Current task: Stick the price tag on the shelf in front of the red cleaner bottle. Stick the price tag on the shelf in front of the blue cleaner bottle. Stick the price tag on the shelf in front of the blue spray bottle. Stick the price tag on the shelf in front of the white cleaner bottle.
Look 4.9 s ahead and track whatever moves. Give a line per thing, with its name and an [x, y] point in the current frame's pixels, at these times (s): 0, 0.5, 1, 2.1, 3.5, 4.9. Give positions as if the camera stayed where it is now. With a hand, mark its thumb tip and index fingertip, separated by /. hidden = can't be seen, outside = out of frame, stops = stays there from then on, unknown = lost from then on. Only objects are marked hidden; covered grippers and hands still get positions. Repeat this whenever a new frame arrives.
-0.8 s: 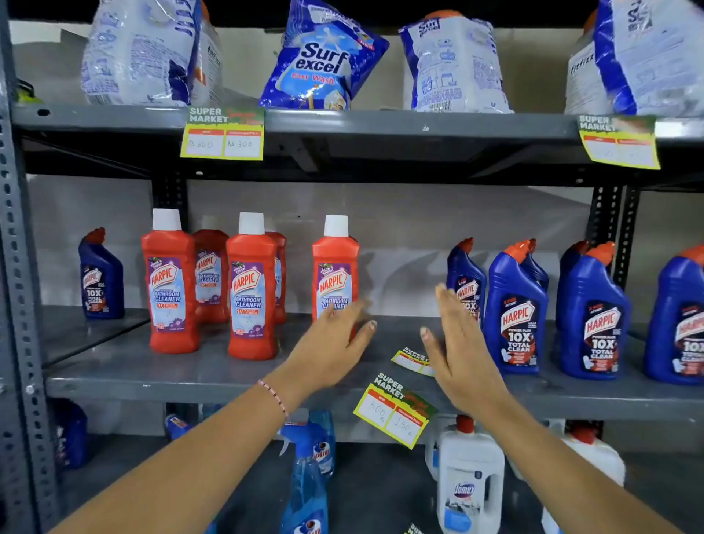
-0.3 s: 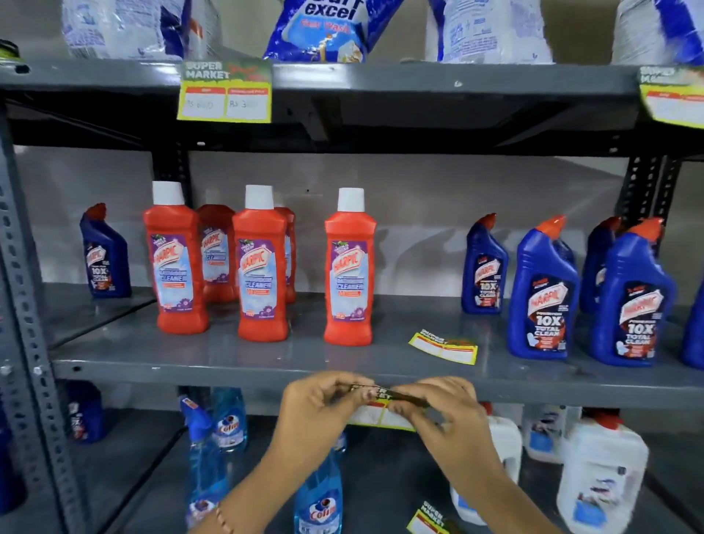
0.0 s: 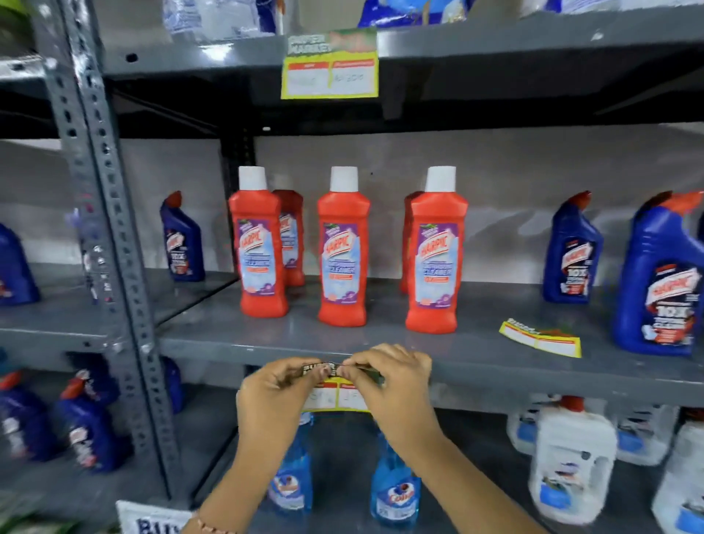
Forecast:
yellow supermarket price tag: [336, 390] [314, 379] [288, 376] [288, 376] [288, 376] hidden
yellow supermarket price tag: [540, 338] [540, 338] [514, 334] outside hidden outside
yellow supermarket price tag: [513, 519] [513, 519] [513, 519] [513, 519] [513, 519] outside
left hand: [323, 375]/[325, 369] [291, 356]/[273, 360] [344, 334]/[338, 326] outside outside outside
right hand: [341, 368]/[346, 368] [320, 355]/[329, 357] [532, 337]/[531, 330] outside outside outside

